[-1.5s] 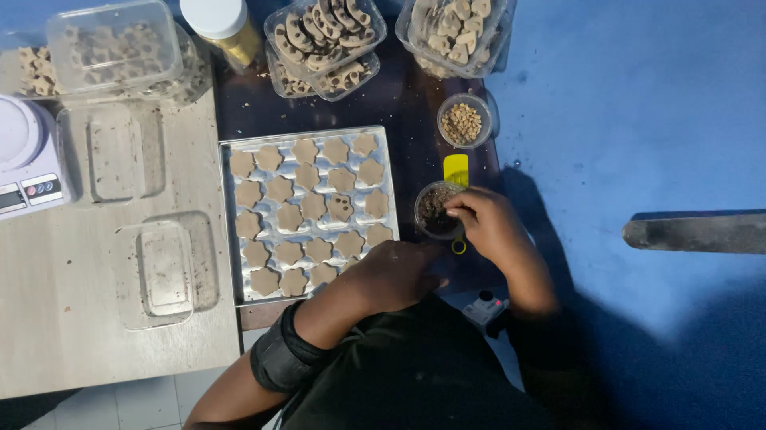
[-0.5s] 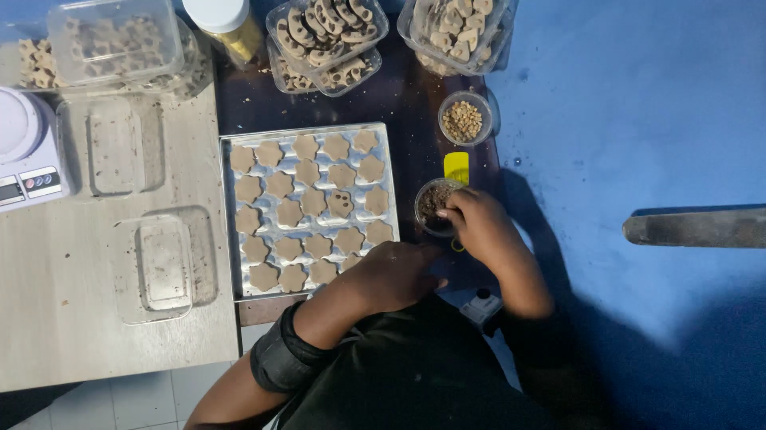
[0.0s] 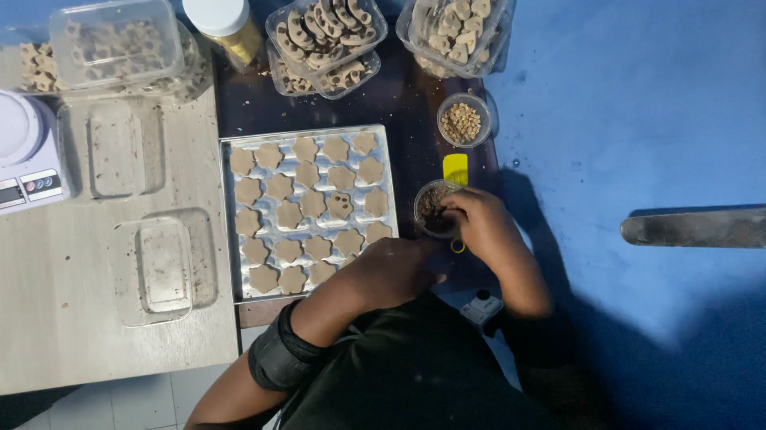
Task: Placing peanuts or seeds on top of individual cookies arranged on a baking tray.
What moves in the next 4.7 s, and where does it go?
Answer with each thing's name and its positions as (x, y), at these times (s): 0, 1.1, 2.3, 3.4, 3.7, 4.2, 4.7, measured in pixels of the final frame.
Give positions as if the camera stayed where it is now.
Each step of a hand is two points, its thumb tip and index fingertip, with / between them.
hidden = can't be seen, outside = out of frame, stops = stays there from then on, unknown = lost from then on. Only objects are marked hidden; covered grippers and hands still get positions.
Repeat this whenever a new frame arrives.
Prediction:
dark chocolate chip: hidden (430, 206) (358, 216) (356, 214) (348, 216) stops
left hand: (440, 280)/(442, 249) (361, 234)/(357, 204) (267, 239)/(283, 216) stops
right hand: (447, 211)/(443, 202) (434, 207)/(432, 198) (360, 218)/(358, 209) (358, 220)/(353, 207) (362, 220)/(355, 209) (360, 239)/(356, 228) (361, 237)/(351, 221)

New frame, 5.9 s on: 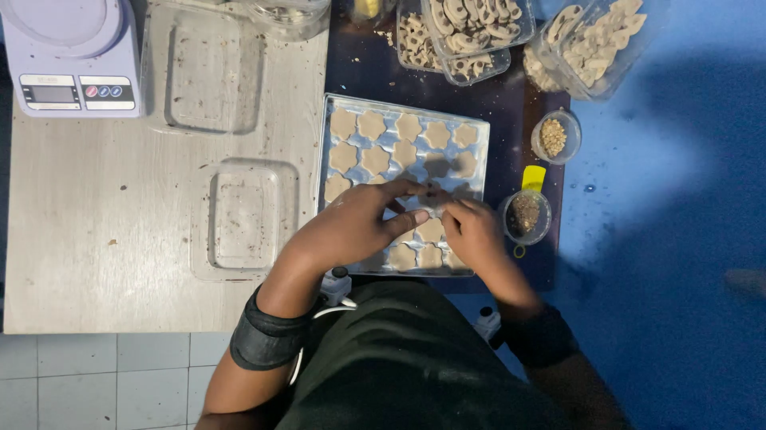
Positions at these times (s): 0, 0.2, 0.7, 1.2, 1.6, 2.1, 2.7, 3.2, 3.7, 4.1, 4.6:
dark chocolate chip: hidden hidden hidden hidden hidden (505, 181) (480, 176) (485, 178) (484, 178) (486, 178) (493, 180)
left hand: (428, 219)/(425, 194) (427, 220)/(423, 195) (448, 227)/(441, 197) (504, 263)/(508, 227) (496, 243)/(495, 226) (413, 176)/(412, 174) (403, 182)/(404, 181) (406, 180)/(403, 182) (406, 177)/(403, 180) (398, 189)/(403, 183) (387, 200)/(402, 185)
right hand: (445, 214)/(443, 210) (444, 211)/(442, 209) (494, 188)/(496, 177) (503, 211)/(507, 201) (501, 212)/(504, 205) (503, 189)/(510, 181) (483, 178)/(485, 172) (486, 180)/(489, 175) (486, 182)/(489, 176) (489, 182)/(490, 174) (496, 184)/(494, 177)

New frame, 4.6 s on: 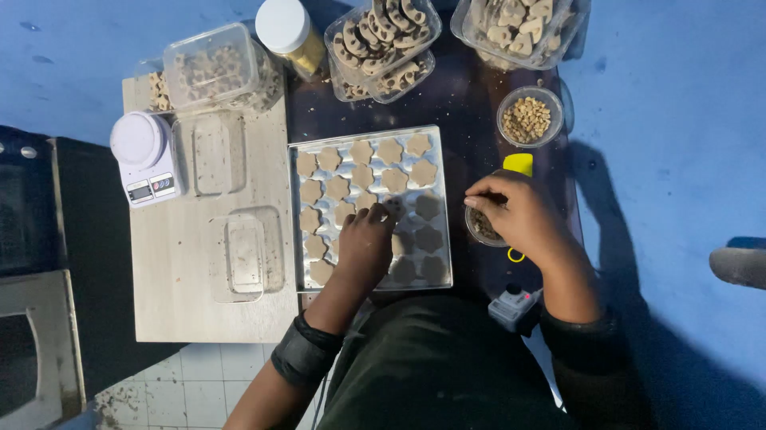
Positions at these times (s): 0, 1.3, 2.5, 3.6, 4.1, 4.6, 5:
dark chocolate chip: (466, 198) (490, 202) (486, 201) (492, 202) stops
left hand: (380, 234)/(396, 217) (393, 214)/(392, 214) (391, 214)/(387, 219) (391, 215)/(391, 219) (396, 222)/(395, 217) (473, 284)/(468, 270) (472, 280)/(471, 269)
right hand: (467, 202)/(470, 194) (491, 208)/(495, 198) (489, 207)/(492, 197) (495, 210)/(495, 198) (498, 209)/(497, 199) (504, 201)/(512, 202) (513, 201)/(516, 198)

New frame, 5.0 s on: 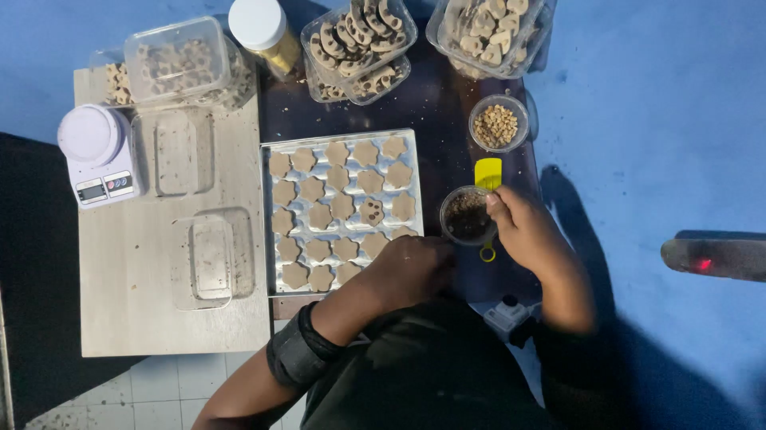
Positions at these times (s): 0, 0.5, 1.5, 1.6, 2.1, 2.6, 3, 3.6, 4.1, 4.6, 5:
dark chocolate chip: (466, 204) (463, 206) (355, 212) (353, 215) (355, 215) (359, 214) hidden hidden hidden (367, 209) (367, 209)
left hand: (449, 276)/(448, 266) (389, 236)/(387, 227) (279, 220)/(289, 216) (280, 219)/(287, 216) (287, 212)/(291, 210) (289, 215)/(295, 211) (290, 216)/(297, 213) (292, 220)/(297, 217) (322, 224)/(326, 215) (453, 287)/(466, 247) (466, 273)/(476, 242)
right hand: (486, 200)/(488, 197) (472, 210)/(473, 201) (378, 215)/(371, 208) (377, 218)/(371, 208) (377, 221)/(373, 213) (382, 223)/(379, 214) (387, 228)/(380, 223) (385, 221)/(380, 211) (421, 196)/(422, 188) (487, 216)/(487, 200) (489, 205)/(486, 191)

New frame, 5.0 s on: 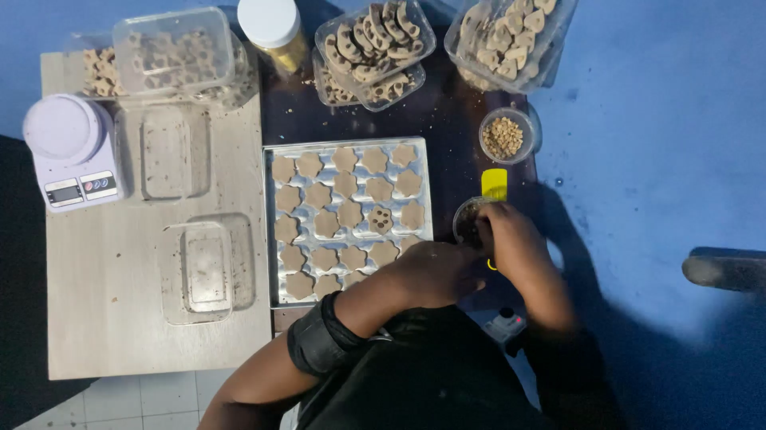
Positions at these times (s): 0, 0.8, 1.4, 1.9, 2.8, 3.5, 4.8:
dark chocolate chip: hidden (477, 221) (480, 223) (464, 215) (389, 222) stops
left hand: (481, 288)/(484, 259) (485, 300)/(487, 265) (487, 304)/(487, 276) (449, 287)/(445, 258) (335, 276)/(336, 261) stops
right hand: (488, 223)/(485, 211) (480, 223)/(488, 216) (484, 224)/(484, 215) (469, 218)/(463, 206) (395, 226)/(389, 219) (393, 222)/(392, 216) (390, 217)/(392, 210)

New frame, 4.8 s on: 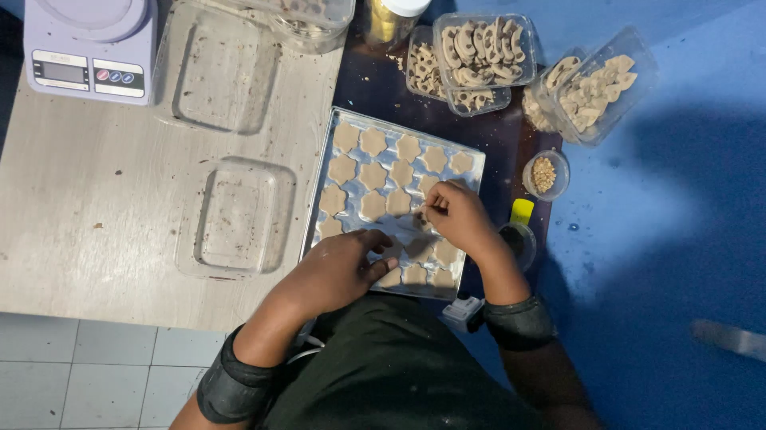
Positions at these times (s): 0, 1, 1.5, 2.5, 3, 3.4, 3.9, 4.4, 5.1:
small peanut piece: hidden hidden hidden (504, 190) (415, 209) (408, 210) (412, 210) hidden hidden
left hand: (395, 263)/(388, 247) (532, 239)/(537, 180) (537, 191)/(536, 184) (529, 214)/(531, 189) (409, 230)/(413, 209) (403, 226)/(406, 208) (409, 232)/(407, 210) (407, 230)/(404, 205) (407, 235)/(403, 213)
right hand: (423, 211)/(429, 205) (568, 185)/(570, 179) (557, 163)/(565, 152) (512, 195)/(508, 183) (421, 217)/(419, 208) (412, 218)/(414, 210) (415, 219)/(415, 208) (420, 218)/(418, 205) (409, 216)/(417, 208)

